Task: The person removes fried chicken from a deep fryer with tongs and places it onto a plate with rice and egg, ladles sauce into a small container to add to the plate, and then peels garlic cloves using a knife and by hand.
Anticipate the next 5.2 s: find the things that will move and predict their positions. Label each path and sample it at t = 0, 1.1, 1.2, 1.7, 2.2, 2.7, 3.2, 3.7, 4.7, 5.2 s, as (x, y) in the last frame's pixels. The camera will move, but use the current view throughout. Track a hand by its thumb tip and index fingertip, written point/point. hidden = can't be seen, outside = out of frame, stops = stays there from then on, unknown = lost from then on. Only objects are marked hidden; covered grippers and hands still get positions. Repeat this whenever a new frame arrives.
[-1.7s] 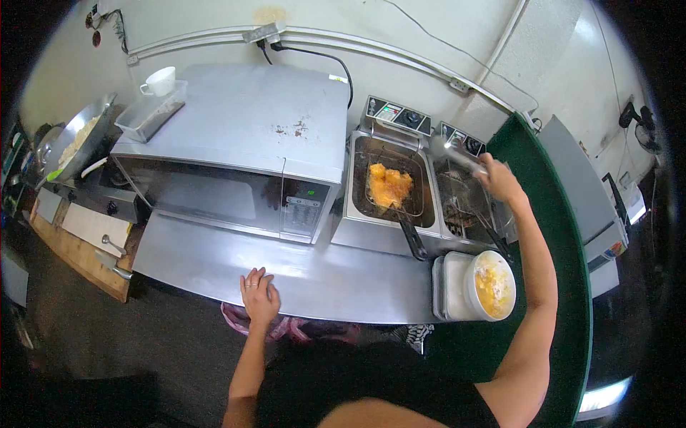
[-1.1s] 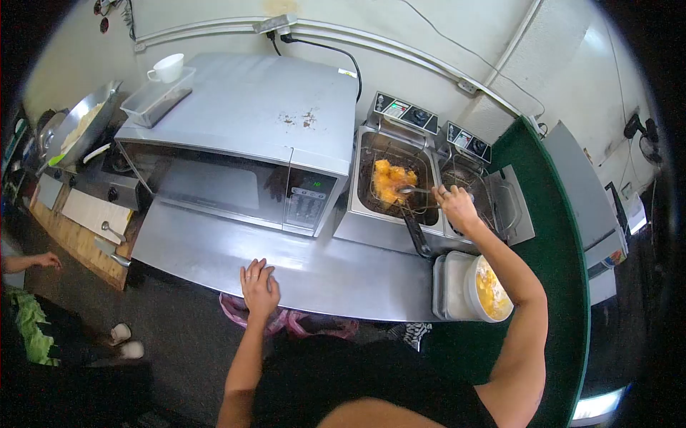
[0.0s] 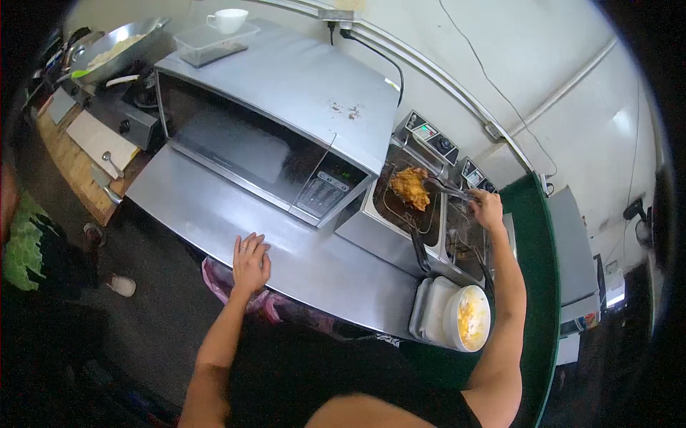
metal tongs: (450, 189) (444, 186) (445, 183) (458, 200) (464, 234) (464, 237) (464, 236) (467, 243) stops
piece of fried chicken: (411, 187) (402, 205) stops
left hand: (265, 256)/(267, 248) (266, 255)/(268, 248) (266, 256)/(269, 248) (264, 257)/(266, 248) (266, 257)/(269, 249) (270, 256)/(271, 247) (258, 250)/(255, 237) unknown
right hand: (472, 203)/(472, 192) (463, 191)/(461, 187) (469, 190)/(469, 179) (470, 221)/(478, 206) (479, 239)/(480, 237) (474, 242)/(484, 243) (483, 234)/(491, 233) unknown

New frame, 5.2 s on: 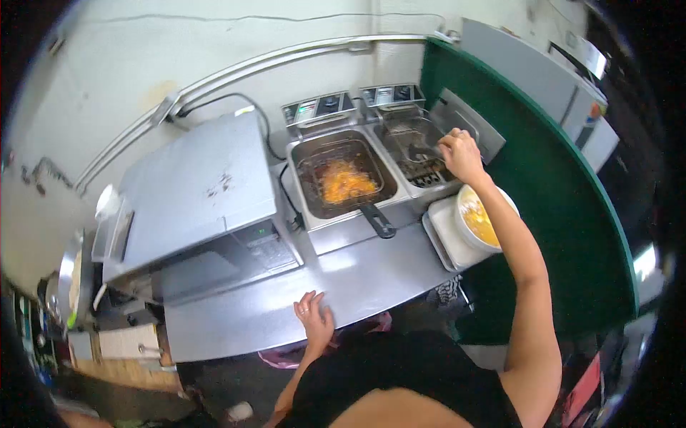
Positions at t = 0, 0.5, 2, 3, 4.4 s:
metal tongs: (426, 153) (420, 150) (380, 121) (351, 154) (363, 154)
left hand: (327, 309)/(321, 296) (322, 307)/(314, 295) (322, 307)/(318, 297) (322, 307)/(317, 297) (401, 235)/(405, 233)
right hand: (443, 148)/(444, 145) (432, 153)/(433, 145) (398, 132)/(401, 124) (362, 149)/(375, 141) (378, 144)/(381, 145)

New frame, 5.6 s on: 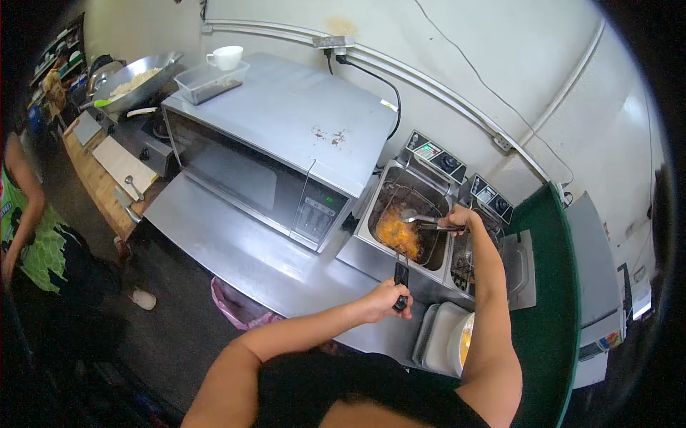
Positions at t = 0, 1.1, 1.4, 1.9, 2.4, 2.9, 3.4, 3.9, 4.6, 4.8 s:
metal tongs: (427, 219) (439, 226) (447, 222) (455, 205) (458, 210) (456, 213) (451, 218) (451, 215) (466, 206) (473, 200)
piece of fried chicken: (398, 231) (397, 226) (406, 219) (415, 201) (420, 201) (425, 204) (422, 207) (425, 206) (438, 193) (444, 185)
left hand: (408, 290)/(406, 291) (407, 286)/(406, 289) (409, 286)/(409, 289) (417, 282)/(418, 288) (408, 274)/(411, 285) (315, 301)/(312, 272) (312, 306)/(313, 278) unknown
right hand: (439, 224)/(446, 228) (456, 246)/(462, 239) (462, 243)/(471, 236) (468, 232)/(478, 226) (468, 235)/(478, 230) (464, 238)/(474, 234) (456, 242)/(468, 238) (457, 242)/(468, 238) (471, 233)/(483, 229) (478, 229)/(490, 225)

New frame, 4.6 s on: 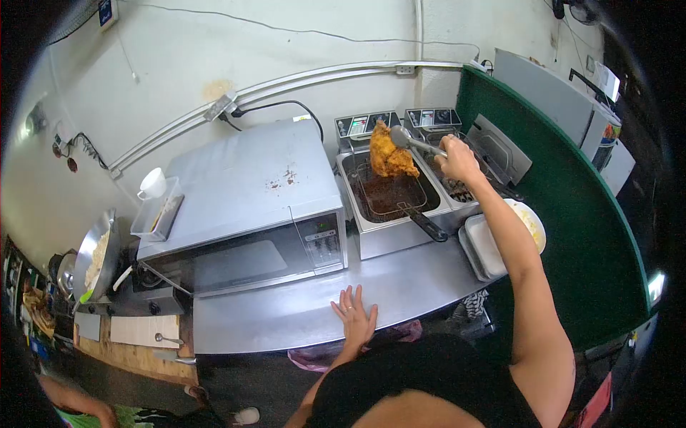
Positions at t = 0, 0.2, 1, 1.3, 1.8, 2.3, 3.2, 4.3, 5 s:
metal tongs: (419, 143) (420, 135) (419, 152) (420, 156) (423, 156) (419, 155) (418, 157) (478, 122) (487, 152)
piece of fried chicken: (391, 153) (391, 143) (394, 163) (396, 166) (398, 166) (395, 166) (392, 167) (453, 129) (466, 153)
right hand: (439, 159)/(445, 148) (441, 152)/(447, 141) (439, 165)/(445, 156) (439, 168)/(444, 158) (441, 170)/(447, 159) (439, 169)/(445, 159) (437, 171)/(443, 161) (493, 139)/(499, 131) (495, 164)/(501, 163)

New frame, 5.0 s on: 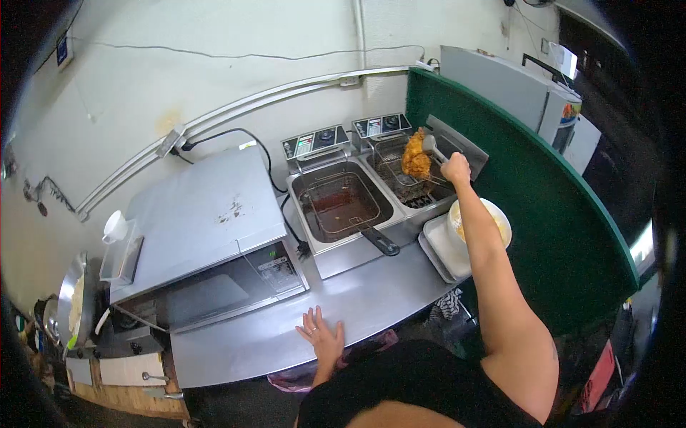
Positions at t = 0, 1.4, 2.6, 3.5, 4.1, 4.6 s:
metal tongs: (437, 153) (421, 135) (454, 166) (461, 157) (458, 154) (453, 153)
left hand: (341, 325)/(317, 309) (340, 324)/(317, 309) (256, 352)/(233, 350) (248, 360)/(233, 371) stops
right hand: (446, 165)/(453, 162) (438, 141)/(430, 152) (465, 194)/(468, 178) (472, 168)/(474, 175) (469, 163)/(474, 172) (464, 162)/(469, 169)

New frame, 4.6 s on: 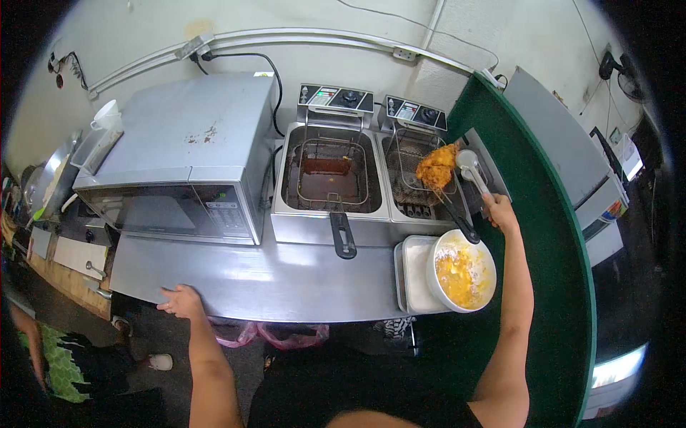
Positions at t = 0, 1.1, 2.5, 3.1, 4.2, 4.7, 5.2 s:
metal tongs: (476, 179) (473, 175) (465, 166) (460, 155) (471, 132) (418, 95) (375, 132)
piece of fried chicken: (437, 167) (437, 167) (435, 169) (431, 161) (435, 128) (363, 98) (332, 142)
right hand: (483, 194)/(485, 204) (481, 190)/(482, 201) (472, 180)/(479, 181) (471, 174)/(479, 169) (483, 155)/(488, 147) (434, 124)/(440, 113) (395, 154)/(400, 141)

